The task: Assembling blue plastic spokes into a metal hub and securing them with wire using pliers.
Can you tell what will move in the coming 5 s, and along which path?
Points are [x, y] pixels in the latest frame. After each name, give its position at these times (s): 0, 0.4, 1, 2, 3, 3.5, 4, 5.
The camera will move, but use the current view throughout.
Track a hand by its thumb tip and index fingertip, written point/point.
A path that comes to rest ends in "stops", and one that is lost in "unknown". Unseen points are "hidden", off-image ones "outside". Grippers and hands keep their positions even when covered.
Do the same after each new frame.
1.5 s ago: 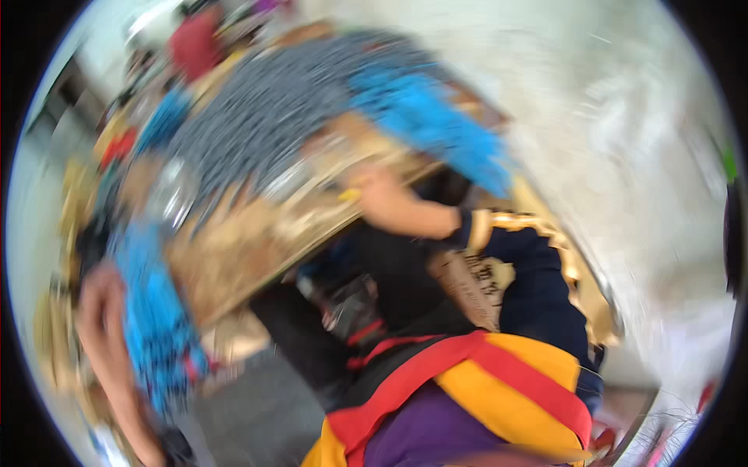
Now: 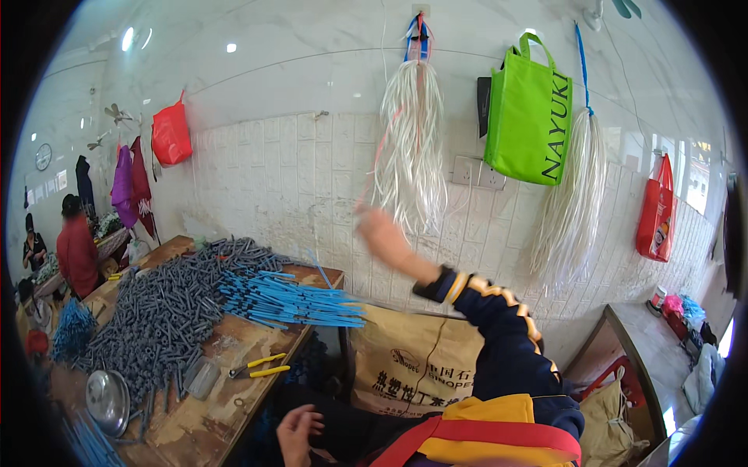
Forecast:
red plastic ribbon: [383, 152] [229, 463] outside outside hidden hidden outside outside
left hand: [307, 415]/[311, 408] outside outside outside unknown
right hand: [364, 233]/[362, 225] outside [286, 459]/[287, 457] outside outside outside [241, 463]/outside [247, 455]/outside

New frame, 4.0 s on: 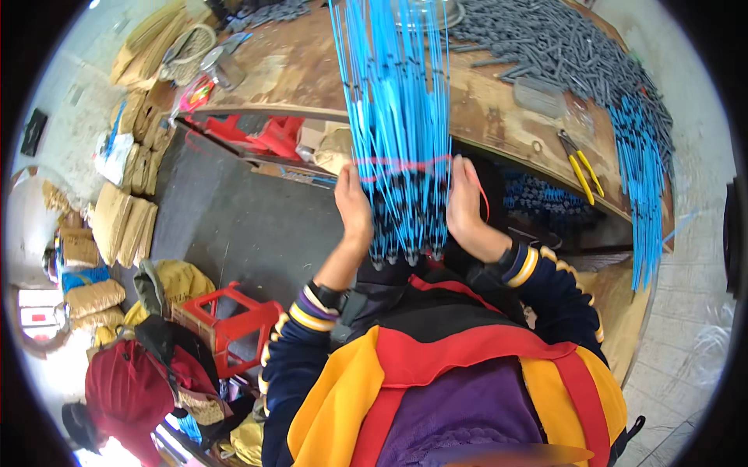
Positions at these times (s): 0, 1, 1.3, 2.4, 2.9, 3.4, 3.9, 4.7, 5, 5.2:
bundle of blue spoke assemblies: [400, 128] [432, 143] [481, 29] [367, 375] [376, 384] [362, 356] [368, 328] [391, 249] [379, 300] [398, 309]
red plastic ribbon: [403, 165] [426, 209] [449, 62] [444, 328] [471, 331] [474, 313] [462, 295] [418, 254] [403, 286] [406, 261]
left hand: [350, 167]/[358, 160] [403, 178]/[427, 175] [410, 0]/[433, 1] [407, 259]/[433, 277] [444, 311]/[474, 313] [466, 263]/[471, 293] [416, 261]/[426, 276] [415, 302]/[414, 300] [438, 319]/[436, 315] [457, 297]/[455, 293]
right hand: [459, 157]/[448, 169] [471, 163]/[453, 166] [516, 8]/[494, 11] [444, 302]/[440, 300] [470, 291]/[460, 282] [494, 295]/[500, 301] [511, 317]/[513, 332] [423, 200]/[424, 211] [373, 266]/[381, 265] [390, 249]/[396, 252]

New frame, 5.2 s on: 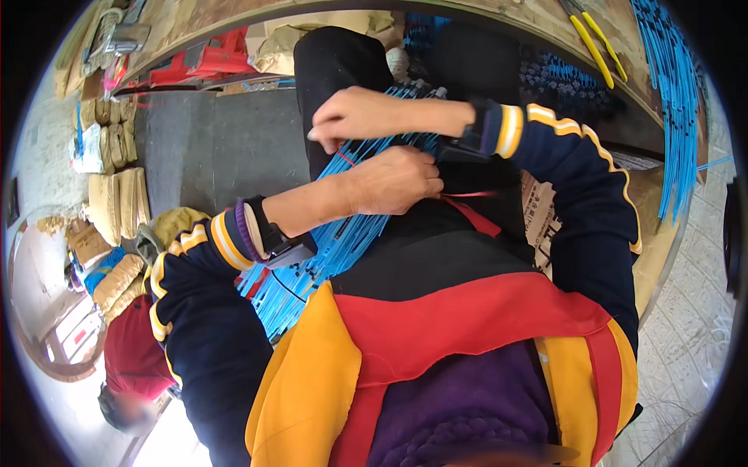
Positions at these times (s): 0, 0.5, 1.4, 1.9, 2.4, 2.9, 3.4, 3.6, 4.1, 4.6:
bundle of blue spoke assemblies: [341, 222] [352, 172] [347, 190] [346, 206] [346, 205] [345, 187] [360, 170] [352, 175] [348, 185] [354, 180]
red plastic ribbon: [347, 159] [432, 177] [393, 156] [461, 120] [396, 116] [391, 148] [382, 145] [361, 102] [383, 154] [383, 145]
left hand: [426, 197]/[423, 193] [405, 181]/[398, 174] [401, 136]/[392, 138] [429, 150]/[422, 151] [401, 135]/[397, 146] [370, 127]/[379, 123] [368, 127]/[366, 135] [369, 133]/[366, 135] [374, 130]/[381, 123] [376, 142]/[373, 137]
right hand: [320, 148]/[334, 149] [339, 95]/[355, 99] [382, 60]/[389, 73] [369, 104]/[373, 93] [364, 91]/[378, 97] [407, 106]/[408, 114] [390, 123]/[387, 113] [389, 160]/[384, 150] [405, 122]/[402, 126] [394, 131]/[393, 126]

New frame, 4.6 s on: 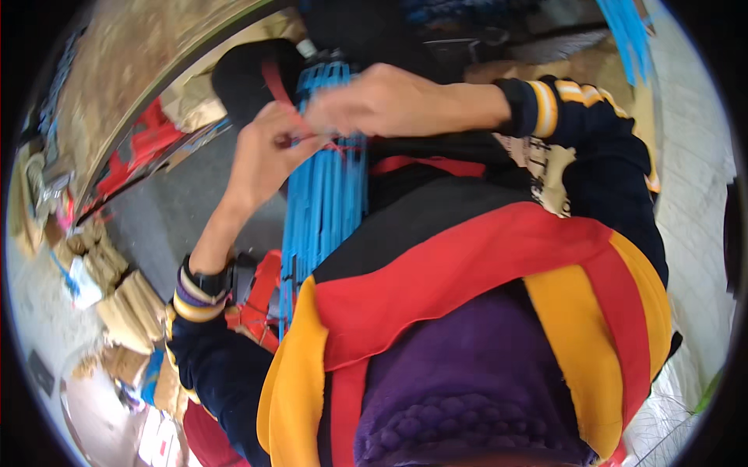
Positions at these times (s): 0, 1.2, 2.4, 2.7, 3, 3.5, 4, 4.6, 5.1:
bundle of blue spoke assemblies: [324, 193] [338, 174] [323, 189] [322, 191] [324, 189] [323, 190] [320, 185] [316, 157] [415, 21]
red plastic ribbon: [333, 146] [332, 144] [345, 145] [350, 143] [346, 144] [345, 140] [338, 133] [368, 68] outside
left hand: [325, 146]/[321, 142] [301, 125]/[296, 137] [333, 114]/[339, 124] [342, 132]/[342, 131] [335, 137]/[332, 134] [330, 131]/[328, 130] [322, 137]/[311, 138] [253, 153]/[263, 141] [333, 132]/[342, 129]
right hand: [335, 129]/[333, 123] [349, 144]/[353, 134] [370, 136]/[378, 146] [338, 105]/[333, 113] [360, 130]/[349, 121] [345, 117]/[340, 109] [360, 125]/[352, 118] [407, 91]/[354, 71] outside

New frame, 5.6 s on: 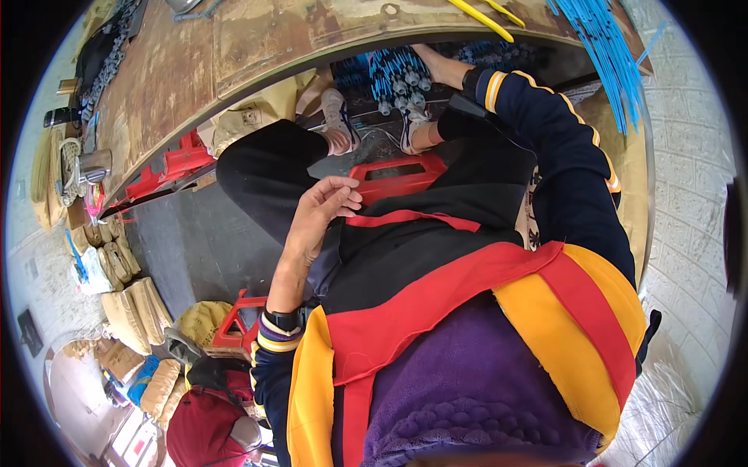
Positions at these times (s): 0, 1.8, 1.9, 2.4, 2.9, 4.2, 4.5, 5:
bundle of blue spoke assemblies: [397, 76] [429, 61] [429, 61] [429, 61] [429, 61] hidden hidden hidden
left hand: [347, 190]/[356, 187] [457, 146]/[463, 145] [456, 148]/[463, 146] [455, 142]/[466, 146] [490, 287]/[541, 255] unknown
right hand: [397, 44]/[399, 52] [386, 58]/[379, 58] [397, 53]/[390, 53] [354, 110]/[351, 105] [506, 58]/[490, 59] outside outside unknown

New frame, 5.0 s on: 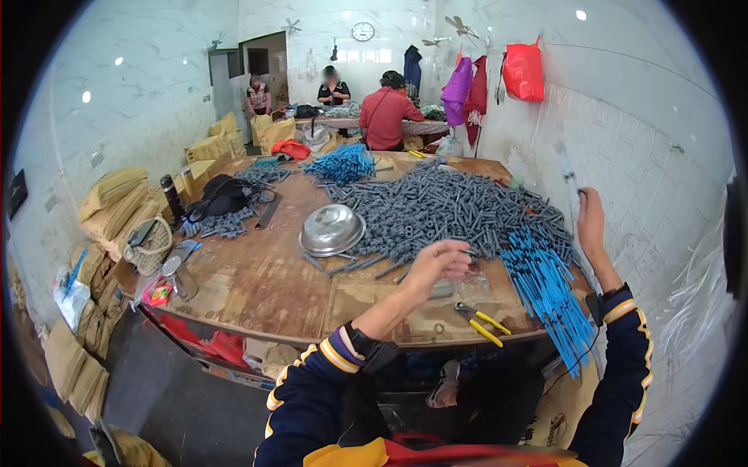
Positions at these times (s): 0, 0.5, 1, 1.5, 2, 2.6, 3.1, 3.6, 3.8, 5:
small bunch of blue spokes: [570, 181] [417, 293] [422, 326] [431, 318] [435, 316] [415, 307] [424, 328] [436, 320] [433, 314] [430, 317]
single blue spoke: hidden hidden hidden [539, 306] [524, 294] [480, 298] hidden hidden hidden hidden
single blue spoke: hidden hidden hidden hidden hidden hidden [531, 299] [489, 252] [478, 318] hidden
left hand: [459, 248]/[467, 242] [403, 291]/[410, 281] [420, 315]/[423, 313] [435, 307]/[444, 304] [440, 241]/[439, 238] [422, 264]/[422, 259] [427, 325]/[426, 321] [444, 270]/[441, 261] [440, 281]/[437, 275] [428, 295]/[434, 292]
right hand: [583, 196]/[583, 191] [434, 304]/[433, 295] [503, 270]/[505, 268] [522, 244]/[527, 242] [485, 240]/[489, 236] [471, 286]/[476, 280] [515, 270]/[522, 268] [497, 264]/[498, 259] [473, 298]/[469, 298] [525, 272]/[530, 267]

